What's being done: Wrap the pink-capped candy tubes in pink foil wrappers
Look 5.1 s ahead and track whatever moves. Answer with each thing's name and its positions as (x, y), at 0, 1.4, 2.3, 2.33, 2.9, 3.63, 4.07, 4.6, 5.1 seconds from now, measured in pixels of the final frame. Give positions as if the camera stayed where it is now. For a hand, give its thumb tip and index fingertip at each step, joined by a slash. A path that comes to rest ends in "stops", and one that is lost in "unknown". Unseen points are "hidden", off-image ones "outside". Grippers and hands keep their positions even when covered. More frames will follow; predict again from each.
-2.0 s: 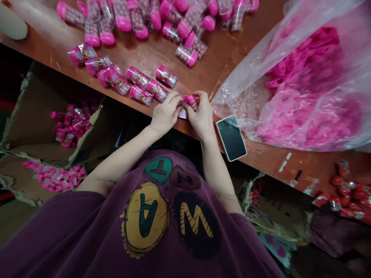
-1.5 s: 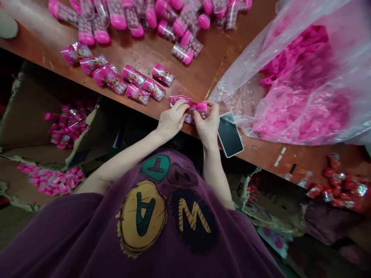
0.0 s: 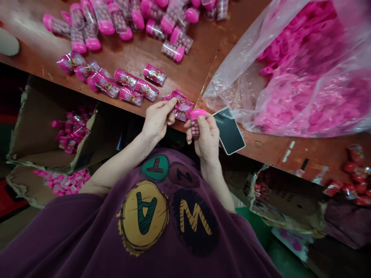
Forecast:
pink-capped candy tube: (197, 123) (196, 121) (189, 125) (189, 125) (189, 124) (187, 122) (181, 113) (122, 76) (122, 76)
pink foil wrapper: (180, 105) (183, 110) (184, 112) (184, 112) (186, 112) (184, 111) (181, 110) (125, 77) (125, 77)
left hand: (183, 91)/(173, 107) (185, 98)/(175, 115) (196, 113)/(185, 126) (196, 114)/(186, 126) (195, 114)/(189, 124) (187, 110)/(184, 126) (190, 114)/(181, 129) (139, 73)/(156, 94) (183, 120)/(187, 113)
right hand: (203, 112)/(196, 116) (199, 116)/(199, 114) (185, 126)/(193, 111) (184, 126)/(193, 111) (192, 125)/(195, 113) (191, 118)/(189, 111) (187, 116)/(186, 105) (192, 67)/(189, 64) (179, 60)/(178, 52)

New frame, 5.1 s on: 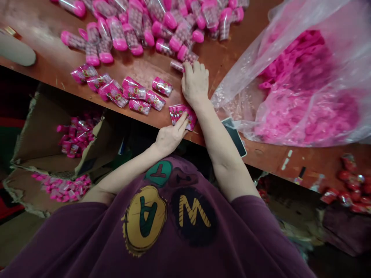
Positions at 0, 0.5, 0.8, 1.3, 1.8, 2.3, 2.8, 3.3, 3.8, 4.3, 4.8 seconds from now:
pink-capped candy tube: (179, 67) (221, 83) (210, 126) (201, 125) (207, 135) (212, 132) (204, 131) (206, 135) (203, 141) (196, 141) (196, 140)
pink foil wrapper: hidden (183, 116) (183, 112) (188, 112) (192, 117) (193, 132) (189, 128) (192, 128) (189, 125) stops
left hand: (188, 130)/(191, 123) (181, 124)/(186, 121) (180, 113)/(184, 115) (182, 115)/(182, 116) (188, 117)/(183, 114) (196, 129)/(188, 134) (198, 121)/(189, 132) (194, 122)/(188, 132) (191, 115)/(183, 131) (193, 117)/(185, 133) (202, 125)/(191, 136)
right hand: (185, 74)/(183, 66) (210, 88)/(205, 84) (213, 123)/(209, 120) (196, 124)/(196, 110) (216, 121)/(211, 124) (196, 133)/(202, 123) (194, 125)/(200, 118) (201, 123)/(205, 119) (207, 133)/(203, 123) (203, 133)/(202, 127) (200, 134)/(198, 129)

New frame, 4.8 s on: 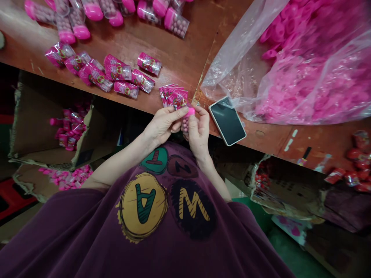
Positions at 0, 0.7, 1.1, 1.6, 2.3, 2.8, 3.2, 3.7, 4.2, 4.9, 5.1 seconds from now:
pink-capped candy tube: (187, 120) (189, 117) (188, 115) (188, 118) (182, 113) (176, 104) (149, 52) hidden hidden hidden hidden
pink foil wrapper: (179, 101) (180, 101) (180, 99) (180, 101) (181, 106) (174, 98) (147, 57) hidden hidden hidden hidden
left hand: (193, 102)/(182, 117) (193, 100)/(185, 116) (193, 101)/(183, 118) (194, 105)/(185, 120) (190, 108)/(183, 120) (186, 103)/(180, 118) (156, 62)/(154, 66) (95, 61)/(89, 47) (24, 74)/(5, 62) (44, 75)/(30, 70) (59, 73)/(49, 67)
right hand: (191, 112)/(191, 108) (191, 117)/(191, 106) (186, 119)/(190, 101) (186, 120)/(192, 99) (182, 119)/(186, 104) (177, 117)/(179, 99) (170, 85)/(178, 64) (124, 81)/(113, 58) (44, 85)/(51, 88) (61, 30)/(62, 25) (88, 50)/(83, 46)

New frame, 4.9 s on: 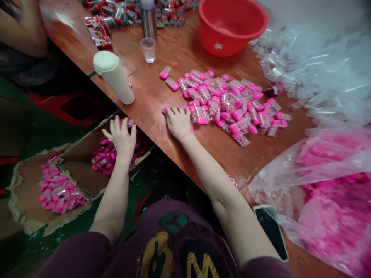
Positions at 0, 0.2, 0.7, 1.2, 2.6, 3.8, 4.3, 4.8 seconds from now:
pink-capped candy tube: hidden hidden (209, 135) (228, 150) stops
pink foil wrapper: hidden hidden hidden hidden hidden (226, 195) (225, 191) (215, 170)
pink-capped candy tube: hidden hidden (204, 145) (209, 151) stops
small pink cap: (164, 110) (164, 110) (164, 110) (189, 125) hidden (303, 269) stops
left hand: (135, 125)/(128, 118) (147, 130)/(143, 123) (198, 148)/(199, 141) (189, 127)/(190, 126) (221, 212)/(221, 209) (235, 196)/(222, 207) (234, 192)/(220, 199) (215, 170)/(211, 177)
right hand: (167, 113)/(166, 107) (176, 128)/(171, 121) (213, 153)/(208, 143) (235, 169)/(230, 159) (310, 270)/(307, 251) (234, 211)/(231, 195) (228, 191)/(222, 196) (232, 166)/(220, 171)

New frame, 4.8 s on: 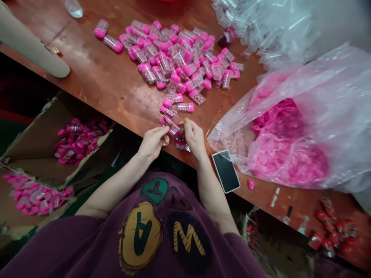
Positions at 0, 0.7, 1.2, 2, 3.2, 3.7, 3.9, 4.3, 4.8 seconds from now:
pink-capped candy tube: (185, 107) (193, 121) (189, 146) (185, 149) (182, 152) (176, 143) (166, 137) hidden hidden
pink foil wrapper: (171, 126) (163, 120) (173, 130) (181, 135) (177, 136) (175, 138) (165, 135) hidden hidden
pink-capped candy tube: (168, 111) (168, 111) (168, 111) (168, 111) (168, 111) (168, 111) (168, 111) (166, 112) (210, 137)
left hand: (171, 126)/(168, 133) (163, 121)/(163, 125) (174, 128)/(173, 137) (182, 133)/(181, 146) (190, 142)/(180, 151) (186, 143)/(178, 151) (178, 144)/(173, 152) (106, 128)/(114, 135) (178, 151)/(186, 144)
right hand: (184, 117)/(179, 127) (186, 124)/(189, 111) (197, 140)/(182, 140) (191, 145)/(187, 135) (188, 146)/(186, 137) (181, 151)/(185, 141) (169, 145)/(171, 139) (164, 114)/(166, 111) (211, 136)/(208, 134)

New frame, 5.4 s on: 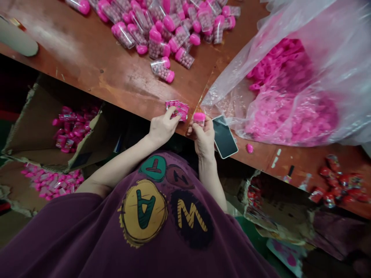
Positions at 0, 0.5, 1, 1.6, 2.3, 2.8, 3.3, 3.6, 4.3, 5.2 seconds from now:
pink-capped candy tube: (199, 123) (198, 105) (190, 107) (205, 102) (190, 102) (190, 102) (182, 113) (185, 111) (181, 114) (177, 118)
pink foil wrapper: (180, 113) (184, 113) (179, 111) (190, 107) (176, 108) (177, 109) (169, 101) (172, 106) stops
left hand: (178, 120)/(183, 118) (180, 107)/(180, 106) (181, 110)/(174, 115) (176, 106)/(168, 97) (177, 105)/(171, 112) (178, 101)/(169, 111) (170, 90)/(163, 107) (175, 98)/(167, 110) (166, 93)/(162, 108) (175, 101)/(172, 107)
right hand: (193, 120)/(199, 116) (188, 106)/(196, 100) (184, 107)/(188, 103) (194, 104)/(203, 98) (179, 103)/(188, 97) (184, 100)/(189, 99) (183, 109)/(184, 113) (185, 108)/(185, 110) (184, 113)/(180, 114) (169, 120)/(181, 112)

